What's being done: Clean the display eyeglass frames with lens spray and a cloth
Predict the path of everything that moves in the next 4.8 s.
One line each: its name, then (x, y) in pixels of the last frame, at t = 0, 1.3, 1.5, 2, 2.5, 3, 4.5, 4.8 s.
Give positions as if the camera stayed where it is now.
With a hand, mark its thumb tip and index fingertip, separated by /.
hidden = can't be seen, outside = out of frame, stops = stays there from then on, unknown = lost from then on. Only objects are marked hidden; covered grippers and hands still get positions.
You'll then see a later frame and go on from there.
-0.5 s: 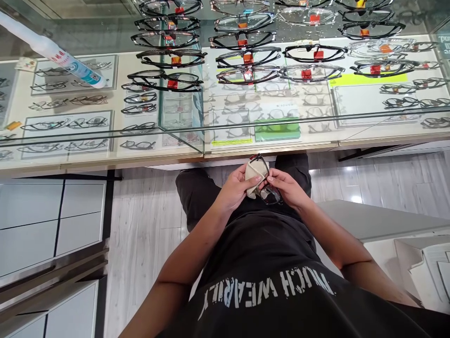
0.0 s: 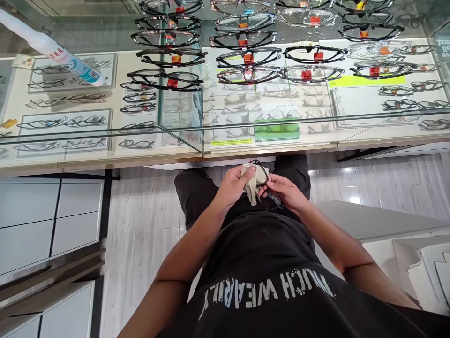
dark-framed eyeglasses: (266, 183) (262, 184) (264, 186) (262, 185) (265, 184) (258, 187) (301, 182) (285, 187)
beige cleaning cloth: (252, 180) (251, 180) (252, 177) (251, 181) (241, 179) (243, 175) (38, 114) (38, 114)
left hand: (256, 168)/(257, 178) (251, 166)/(253, 178) (258, 181)/(257, 175) (250, 165)/(253, 179) (234, 161)/(247, 161) (230, 157)/(248, 156) unknown
right hand: (265, 182)/(267, 189) (259, 182)/(260, 190) (262, 181)/(263, 187) (259, 183)/(258, 191) (266, 184)/(269, 188) (253, 191)/(255, 197) (304, 179)/(302, 187) (288, 180)/(290, 188)

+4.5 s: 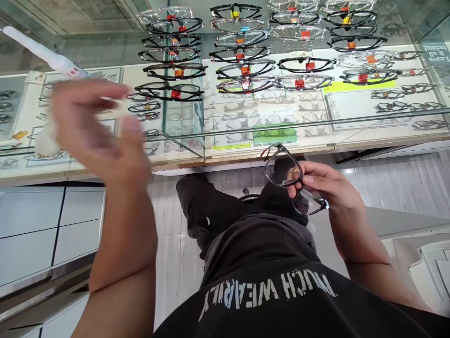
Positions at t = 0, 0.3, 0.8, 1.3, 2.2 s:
dark-framed eyeglasses: (297, 182) (282, 188) (270, 181) (252, 141) hidden
right hand: (299, 179)/(298, 187) (285, 181)/(287, 188) (302, 162)/(288, 172) (294, 170)/(293, 128) unknown

